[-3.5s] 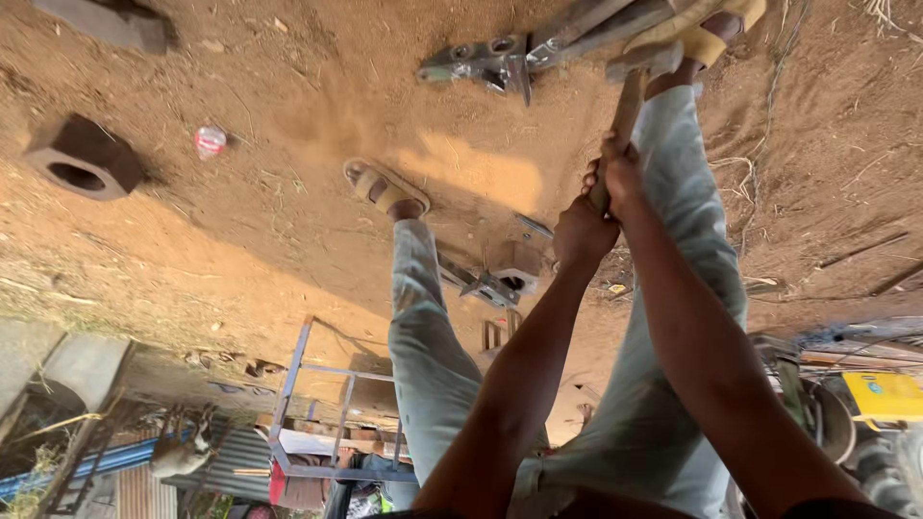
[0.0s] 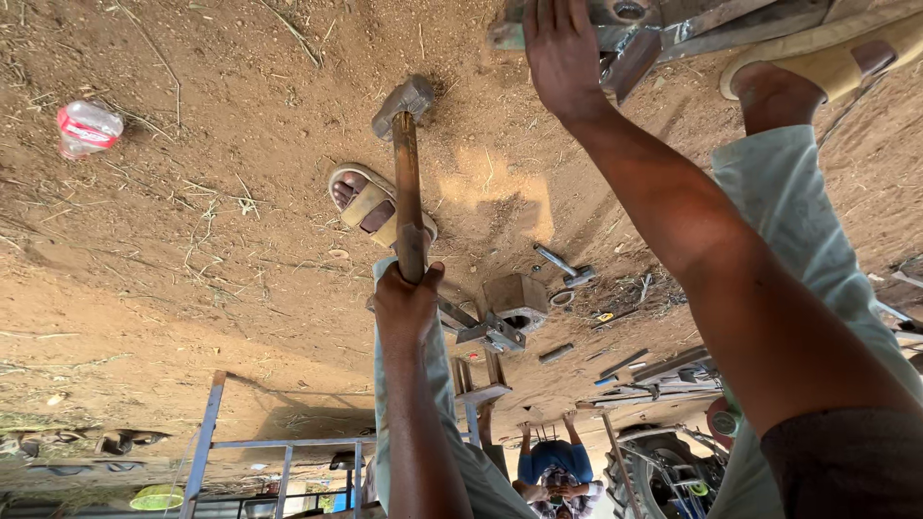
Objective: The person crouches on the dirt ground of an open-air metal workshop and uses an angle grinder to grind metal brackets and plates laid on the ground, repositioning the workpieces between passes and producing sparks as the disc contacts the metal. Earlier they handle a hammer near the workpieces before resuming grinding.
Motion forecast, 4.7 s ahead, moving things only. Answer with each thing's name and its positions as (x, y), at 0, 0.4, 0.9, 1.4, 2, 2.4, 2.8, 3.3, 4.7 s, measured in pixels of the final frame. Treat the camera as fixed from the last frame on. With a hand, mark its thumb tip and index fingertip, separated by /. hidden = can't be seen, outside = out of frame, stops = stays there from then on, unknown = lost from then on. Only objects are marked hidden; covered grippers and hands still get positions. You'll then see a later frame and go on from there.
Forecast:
short wooden-handled hammer: (407, 159) (413, 161) (392, 143) (378, 136) outside outside outside outside outside
triangular welded metal bracket: (743, 22) (743, 22) (744, 16) outside outside stops
short L-shaped metal piece with holes: (613, 29) (582, 34) (612, 11) outside outside outside stops
left hand: (438, 266)/(419, 276) (446, 265)/(430, 277) (422, 261)/(407, 268) (413, 244)/(402, 261) (698, 85)/(683, 119) (738, 93)/(699, 112) (873, 50)/outside (746, 74)/outside (720, 62)/(656, 35)
right hand: (546, 27)/outside (521, 24)/(533, 60) outside outside (689, 173)/(688, 156) (757, 137)/(732, 126) outside outside outside

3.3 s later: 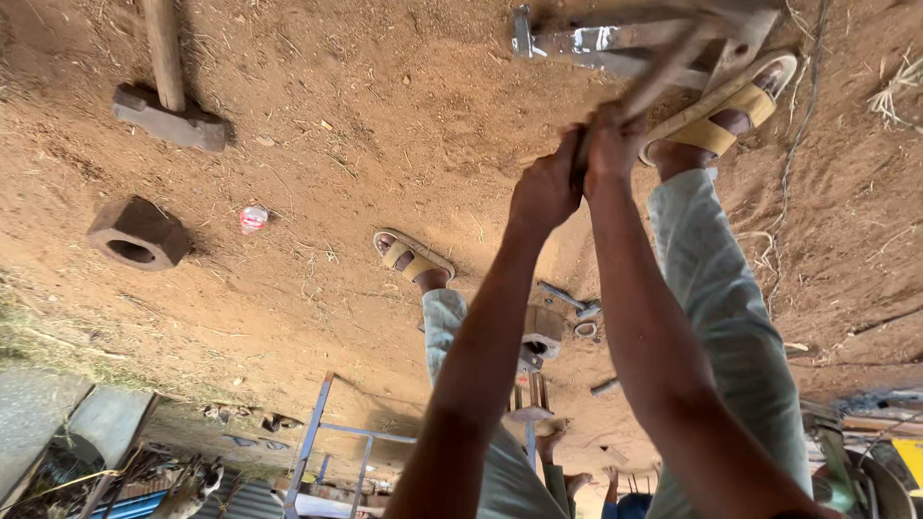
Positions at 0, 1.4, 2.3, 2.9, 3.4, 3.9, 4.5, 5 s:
short wooden-handled hammer: (666, 66) (554, 66) (578, 62) (517, 124) (417, 169) (321, 136) stops
left hand: (573, 167)/(565, 122) (575, 155)/(536, 141) (588, 153)/(547, 126) (538, 217)/(512, 210) (439, 235)/(421, 228) (397, 308)/(383, 292) (349, 456)/(340, 427) outside/(422, 504)
right hand: (599, 91)/(604, 100) (535, 100)/(551, 94) (539, 82)/(563, 60) (486, 168)/(498, 167) (530, 189)/(533, 184) (592, 147)/(593, 138) unknown

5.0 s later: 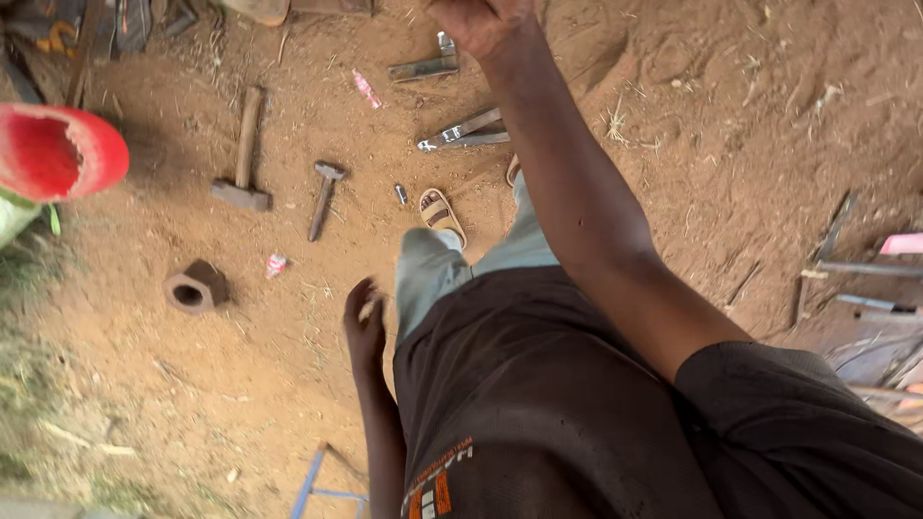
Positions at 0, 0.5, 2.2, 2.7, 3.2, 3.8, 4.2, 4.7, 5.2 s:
left hand: (380, 294)/(370, 276) (416, 256)/(419, 247) (526, 384)/(554, 268) (438, 368)/(531, 244) (448, 347)/(516, 296) (412, 440)/(472, 383) (377, 488)/(438, 413) (366, 366)/(397, 323) (368, 388)/(399, 349)

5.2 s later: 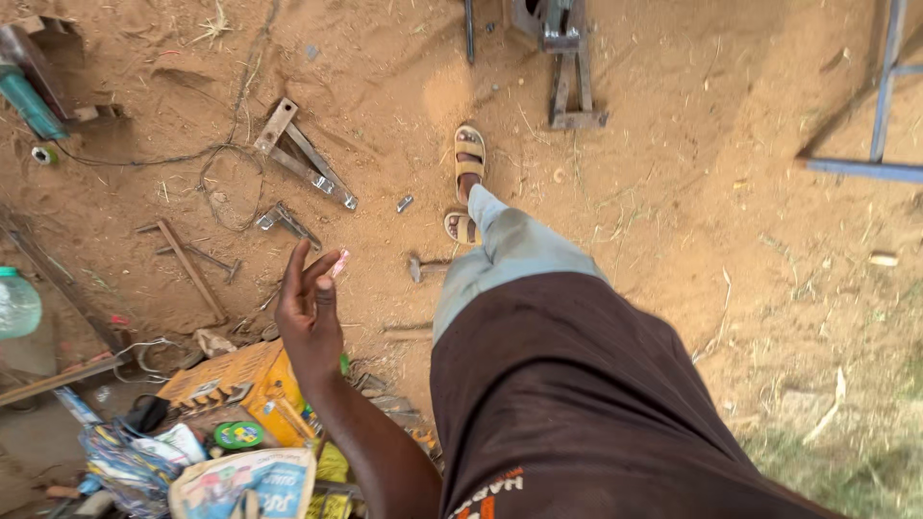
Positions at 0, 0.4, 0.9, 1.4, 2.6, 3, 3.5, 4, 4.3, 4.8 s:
teal angle grinder: (26, 98) (26, 98) (26, 98) (26, 98) (26, 98) (20, 112) (75, 72) outside outside (547, 174)
left hand: (328, 271)/(302, 240) (328, 323)/(302, 291) (286, 369)/(260, 348) (204, 331)/(189, 323) (82, 119)/(29, 135) (65, 137)/(18, 136) (104, 114)/(71, 99) outside (277, 9)/outside (503, 210)/(503, 194)
right hand: (620, 364)/(625, 368) (682, 386)/(651, 335) outside (51, 227)/(116, 259) (200, 148)/(218, 162) (241, 215)/(250, 226) (285, 178)/(290, 184) (406, 231)/(412, 232) (407, 196)/(417, 193) (529, 179)/(513, 169)

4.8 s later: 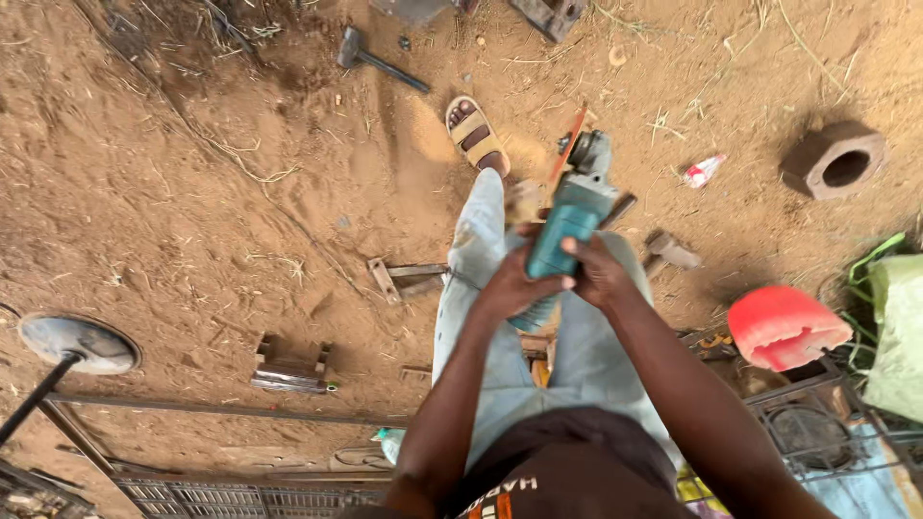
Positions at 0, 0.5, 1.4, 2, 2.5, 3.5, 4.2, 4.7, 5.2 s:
teal angle grinder: (571, 219) (646, 102) (602, 27) (534, 33) (526, 19) (524, 11) (527, 7) outside outside
left hand: (568, 284)/(555, 242) (651, 209)/(610, 147) (613, 81)/(596, 27) (605, 53)/(524, 50) (607, 24)/(545, 20) (601, 28)/(546, 20) (599, 35)/(539, 22) (589, 40)/outside (581, 44)/(536, 3)
right hand: (560, 243)/(538, 219) (652, 108)/(617, 98) outside (523, 62)/(531, 12) (525, 52)/outside (521, 49)/outside (524, 43)/outside (525, 20)/outside (516, 20)/outside

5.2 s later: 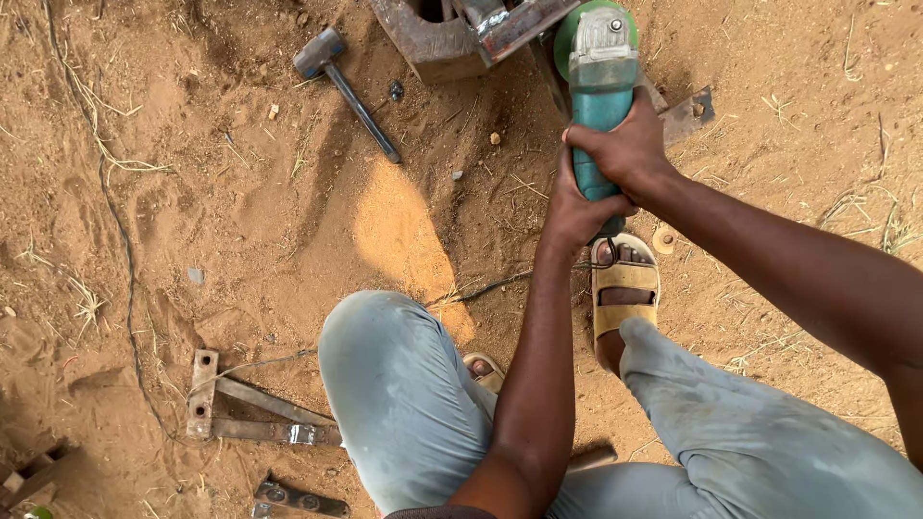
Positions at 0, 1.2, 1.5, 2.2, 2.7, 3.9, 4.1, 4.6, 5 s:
teal angle grinder: (601, 107) (600, 106) (598, 107) (588, 117) (588, 113) (594, 112) (587, 117) (558, 125) (566, 128)
left hand: (634, 207)/(591, 131) (634, 209)/(583, 130) (632, 210)/(579, 132) (631, 216)/(560, 143) (633, 213)/(562, 140) (642, 209)/(575, 136) (640, 211)/(565, 144) (632, 204)/(556, 156) (635, 205)/(565, 155)
right hand: (561, 122)/(604, 78) (565, 131)/(602, 89) (564, 135)/(602, 93) (559, 146)/(592, 98) (560, 142)/(591, 95) (567, 142)/(596, 97) (561, 149)/(587, 98) (544, 164)/(573, 107) (548, 162)/(577, 107)

